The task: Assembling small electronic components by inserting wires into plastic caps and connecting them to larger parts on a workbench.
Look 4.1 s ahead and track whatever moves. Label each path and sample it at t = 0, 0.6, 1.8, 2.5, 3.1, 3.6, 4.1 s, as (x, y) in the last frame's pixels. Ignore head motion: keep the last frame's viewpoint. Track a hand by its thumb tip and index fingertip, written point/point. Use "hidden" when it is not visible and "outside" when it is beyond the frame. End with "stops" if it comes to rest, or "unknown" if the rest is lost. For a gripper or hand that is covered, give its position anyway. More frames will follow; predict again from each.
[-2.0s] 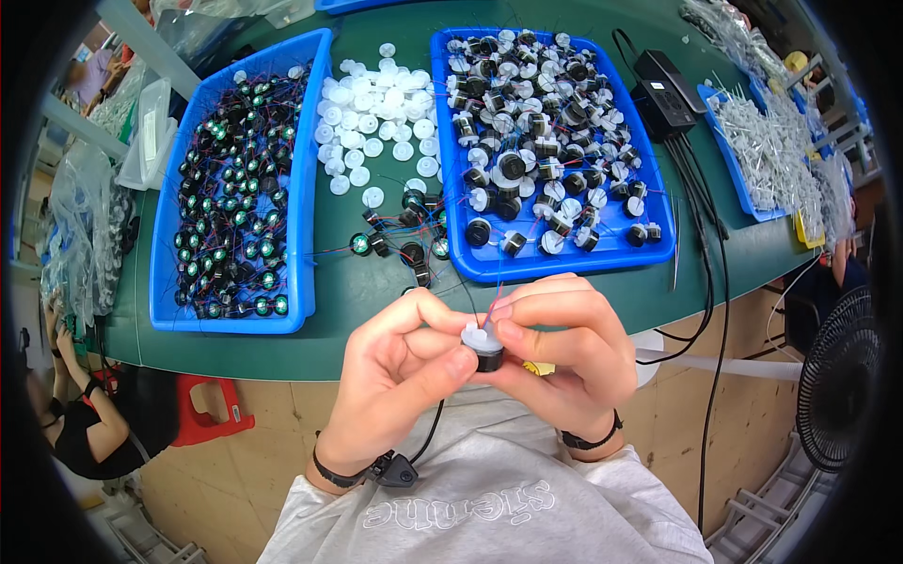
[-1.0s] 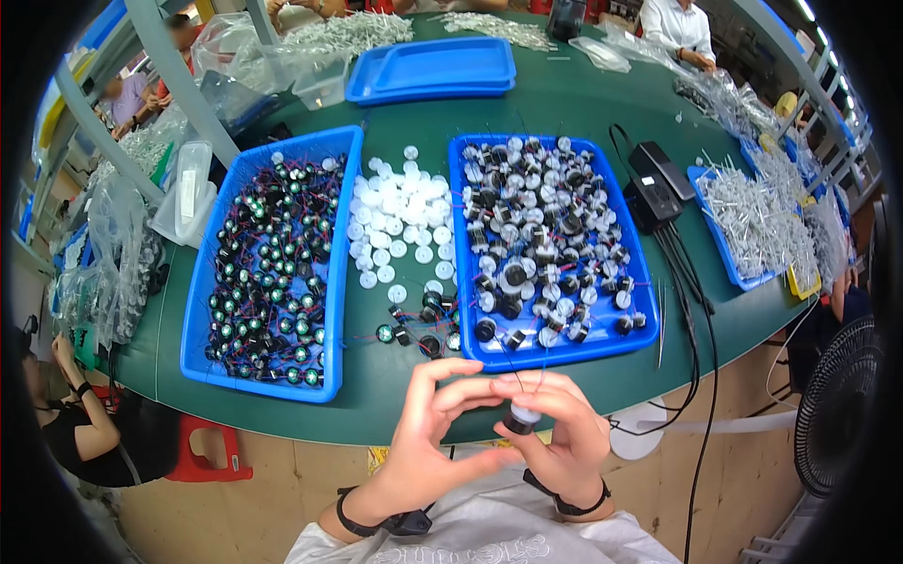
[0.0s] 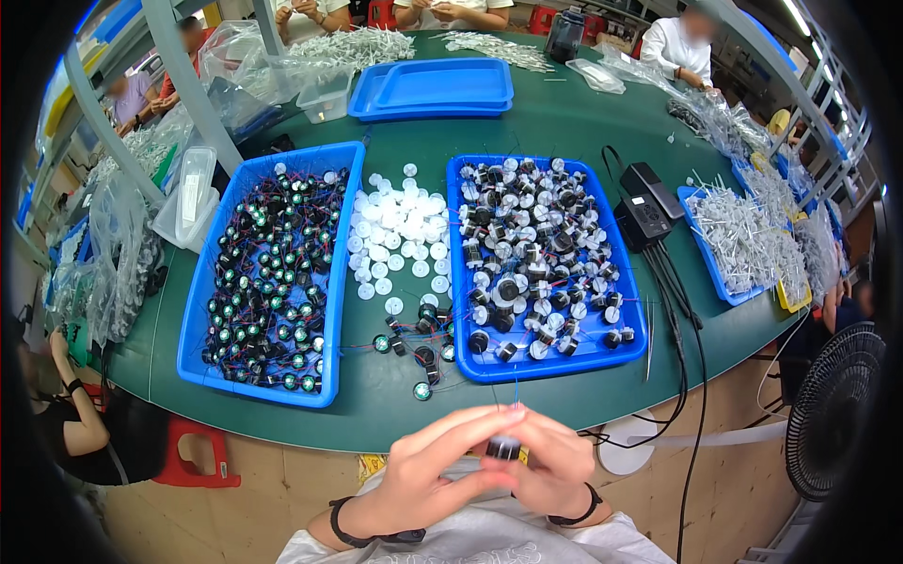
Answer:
black wired component with white cap: (504, 446) (500, 433) (491, 425) (485, 432) stops
left hand: (512, 475)/(514, 410) (507, 456)/(497, 410) (497, 442)/(491, 406) (497, 441)/(489, 418) (463, 437)/(482, 404) (474, 447)/(484, 417) (475, 441)/(486, 415)
right hand: (481, 457)/(494, 423) (496, 440)/(517, 409) (487, 429)/(511, 398) (487, 431)/(501, 424) (484, 438)/(504, 409) (487, 450)/(508, 434) (485, 442)/(508, 415)

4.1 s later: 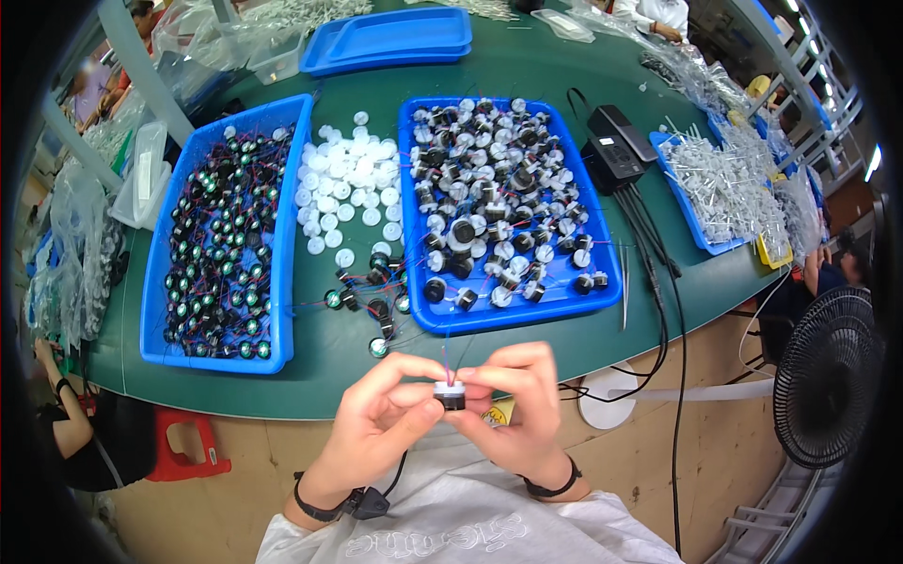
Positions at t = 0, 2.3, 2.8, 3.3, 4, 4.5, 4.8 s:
black wired component with green face: (378, 345) (378, 345) (378, 345) (378, 345) (381, 352) (388, 359) (393, 364)

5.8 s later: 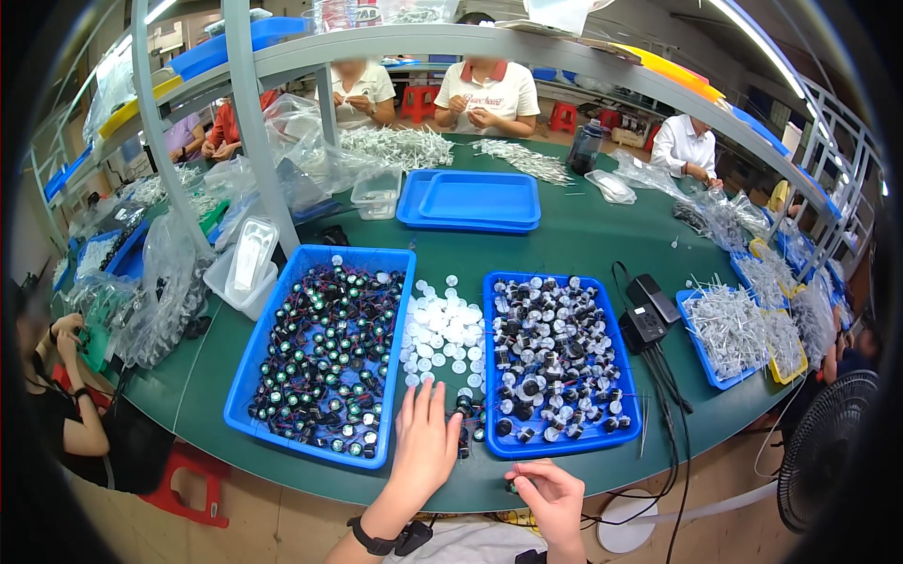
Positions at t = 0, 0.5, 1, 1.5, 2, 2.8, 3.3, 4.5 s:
black wired component with green face: (512, 485) (518, 482) (559, 448) (522, 416) (525, 412) (516, 420) (536, 435) (544, 472)
translucent white plastic cap: (437, 396) (438, 397) (482, 418) (483, 412) (484, 403) (479, 414) (510, 356) (511, 393)
left hand: (453, 418)/(442, 396) (448, 418)/(448, 408) (438, 401)/(472, 421) (519, 376)/(531, 382) (517, 416)/(537, 398) (517, 435)/(516, 420) (504, 363)/(532, 334) (504, 360)/(519, 373)
right hand: (516, 481)/(516, 467) (520, 473)/(513, 466) (568, 436)/(566, 425) (538, 410)/(545, 387) (536, 396)/(539, 376) (553, 400)/(555, 380) (556, 410)/(570, 413) (540, 438)/(547, 449)

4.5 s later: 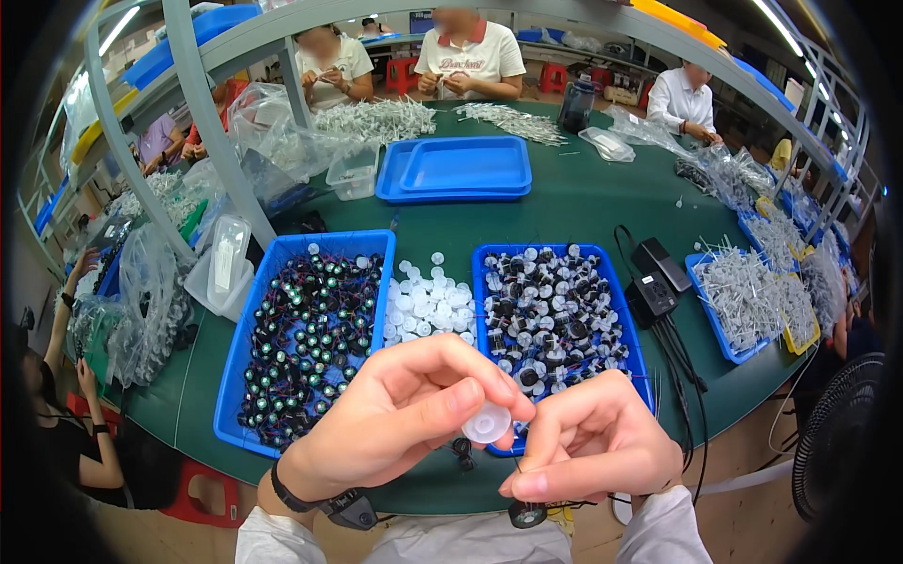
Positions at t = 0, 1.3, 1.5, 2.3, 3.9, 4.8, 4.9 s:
black wired component with green face: (528, 512) (517, 512) (516, 511) (514, 493) (530, 495) stops
translucent white plastic cap: (485, 420) (508, 433) (509, 435) (502, 418) (506, 428) stops
left hand: (468, 388)/(493, 397) (493, 416)/(529, 428) (490, 417)/(528, 427) (487, 392)/(520, 409) (494, 401)/(527, 415) stops
right hand: (521, 480)/(531, 489) (509, 474)/(500, 479) (511, 478)/(502, 484) (507, 450)/(498, 457) (517, 459)/(519, 467) (528, 462)/(523, 470) (528, 463)/(524, 471)

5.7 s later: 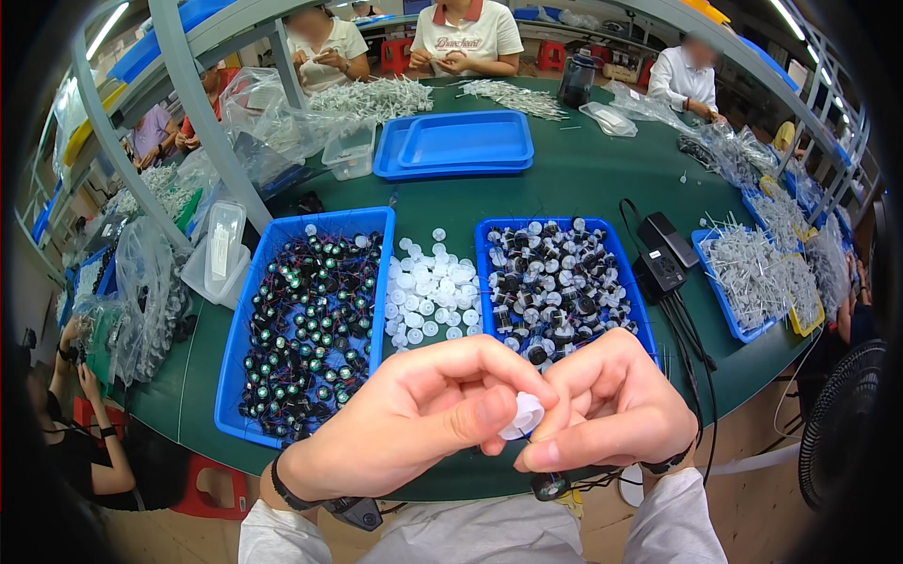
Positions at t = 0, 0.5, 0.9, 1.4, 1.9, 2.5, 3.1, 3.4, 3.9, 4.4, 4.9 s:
black wired component with green face: (549, 484) (545, 479) (531, 473) (501, 452) (484, 431) (481, 419) (598, 454) (598, 462) (601, 456) (547, 483) (556, 480)
translucent white plastic cap: (522, 415) (523, 416) (524, 413) (499, 386) (501, 367) (499, 361) (515, 391) (521, 403) (523, 408) stops
left hand: (511, 393)/(542, 396) (510, 399)/(539, 396) (530, 429)/(530, 394) (490, 394)/(508, 357) (487, 383)/(501, 332) (497, 370)/(509, 336) (500, 376)/(525, 360) (498, 380)/(533, 377) (500, 415)/(540, 380) (523, 405)/(537, 378) (516, 408)/(532, 384)
right hand: (539, 451)/(538, 459) (530, 442)/(540, 456) (522, 434)/(531, 449) (513, 430)/(504, 426) (494, 444)/(495, 420) (496, 433)/(512, 419) (526, 443)/(517, 449) (533, 453)/(522, 460) (538, 449)/(534, 457) (529, 455)/(525, 462) (531, 446)/(530, 463)

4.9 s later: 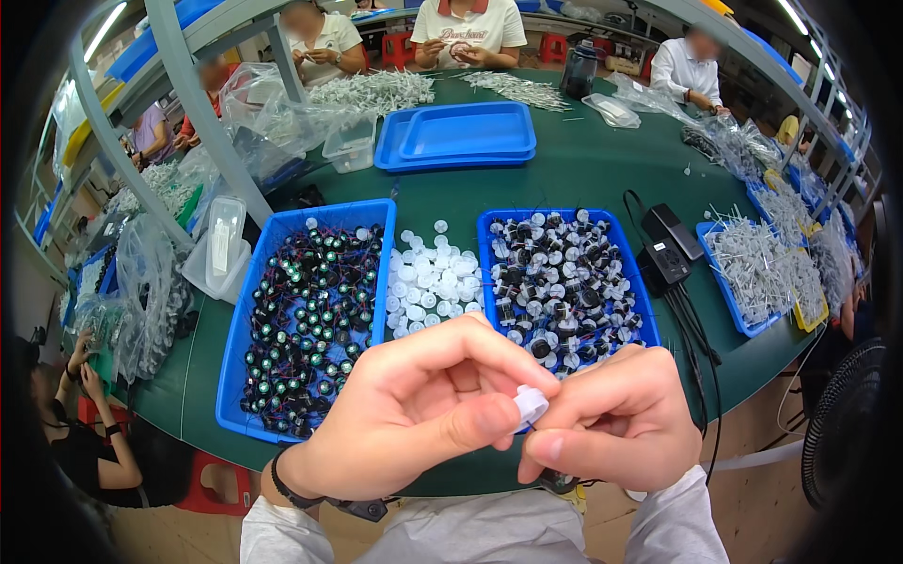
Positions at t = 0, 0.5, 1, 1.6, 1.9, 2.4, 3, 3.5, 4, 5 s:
black wired component with green face: (559, 479) (554, 484) (562, 503) (556, 494) (553, 495) (552, 488) (554, 484) (550, 484) (555, 486) (542, 461)
translucent white plastic cap: (529, 406) (529, 404) (528, 414) (520, 417) (522, 415) (526, 411) (522, 416) (522, 415) (527, 417) (508, 392)
left hand: (517, 405)/(535, 379) (506, 419)/(536, 371) (521, 416)/(530, 378) (507, 428)/(522, 380) unknown
right hand: (534, 444)/(533, 461) (541, 445)/(542, 467) (545, 441)/(545, 490) (552, 449)/(539, 487) (546, 454)/(539, 491) (548, 454)/(532, 480) (537, 457)/(537, 472) (534, 453)/(534, 465) (530, 458)/(535, 470) (524, 430)/(525, 443)

